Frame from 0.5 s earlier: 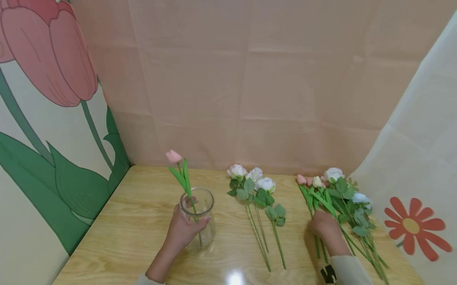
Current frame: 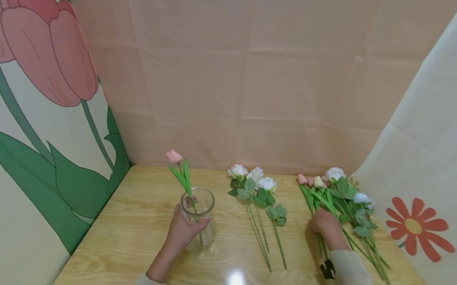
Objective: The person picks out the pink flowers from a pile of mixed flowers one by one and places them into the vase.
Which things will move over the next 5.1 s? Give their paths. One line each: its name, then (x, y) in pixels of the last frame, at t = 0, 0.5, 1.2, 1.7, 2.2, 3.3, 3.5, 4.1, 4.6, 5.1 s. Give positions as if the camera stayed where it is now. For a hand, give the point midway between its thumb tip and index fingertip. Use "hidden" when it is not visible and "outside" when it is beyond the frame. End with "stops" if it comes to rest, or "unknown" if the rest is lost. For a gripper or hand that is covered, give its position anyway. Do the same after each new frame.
pink tulip: (312, 207) (311, 202) (310, 196) (308, 186) (306, 179) (297, 168) (294, 167) (288, 163) (279, 159) (269, 155)

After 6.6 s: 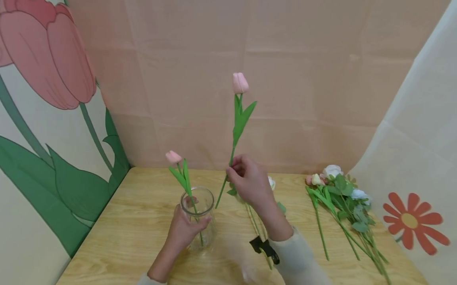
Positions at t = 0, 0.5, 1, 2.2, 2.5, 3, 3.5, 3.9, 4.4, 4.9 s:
pink tulip: (235, 141) (224, 143) (212, 150) (196, 163) (197, 182) (197, 188) stops
right hand: (239, 168) (230, 170) (221, 176) (212, 188) (213, 189) (213, 190) (215, 188) (222, 187) (232, 186) (242, 188)

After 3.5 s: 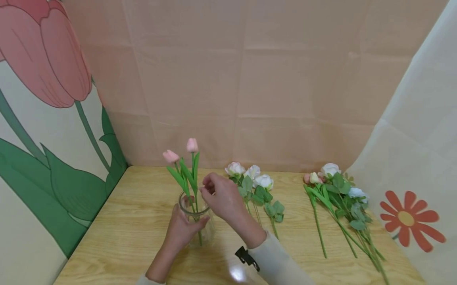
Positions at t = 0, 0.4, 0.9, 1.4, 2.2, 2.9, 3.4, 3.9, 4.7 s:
right hand: (214, 187) (221, 186) (230, 185) (240, 187) (261, 190) (277, 194) (288, 198) (298, 203) (316, 208)

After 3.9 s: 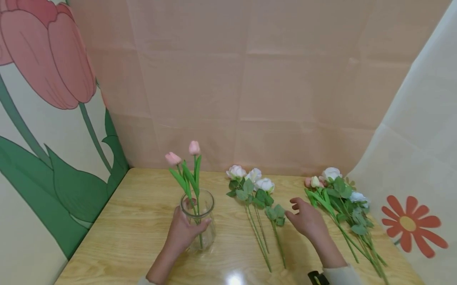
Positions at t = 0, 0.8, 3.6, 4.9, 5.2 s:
pink tulip: (314, 207) (314, 207) (314, 206) hidden (310, 196)
right hand: (299, 207) (317, 212) (331, 229) unknown

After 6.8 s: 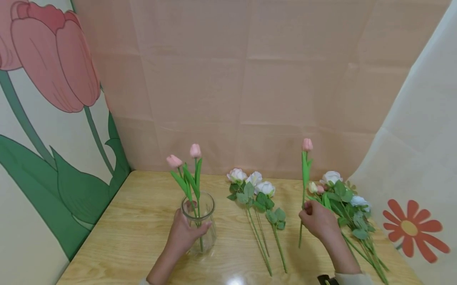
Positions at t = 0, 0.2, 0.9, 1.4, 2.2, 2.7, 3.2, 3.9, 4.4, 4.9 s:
pink tulip: (305, 185) (303, 182) (296, 177) (288, 172) (276, 167) (267, 161) (253, 155) (234, 149) (230, 145) (225, 143)
right hand: (315, 208) (313, 207) (305, 202) (297, 199) (284, 193) (274, 188) (260, 183) (241, 178) (235, 176) (230, 175)

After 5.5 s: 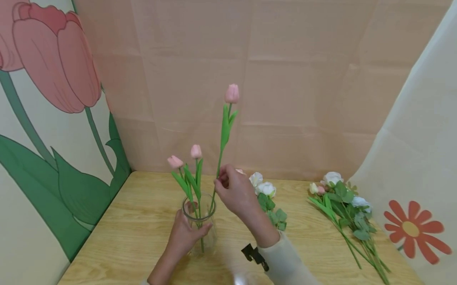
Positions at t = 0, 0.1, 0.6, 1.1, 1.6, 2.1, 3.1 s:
pink tulip: (223, 146) (222, 148) (216, 155) (208, 160) (201, 165) (204, 168) (207, 192)
right hand: (228, 179) (228, 180) (224, 185) (218, 190) (216, 195) (217, 198) (220, 200)

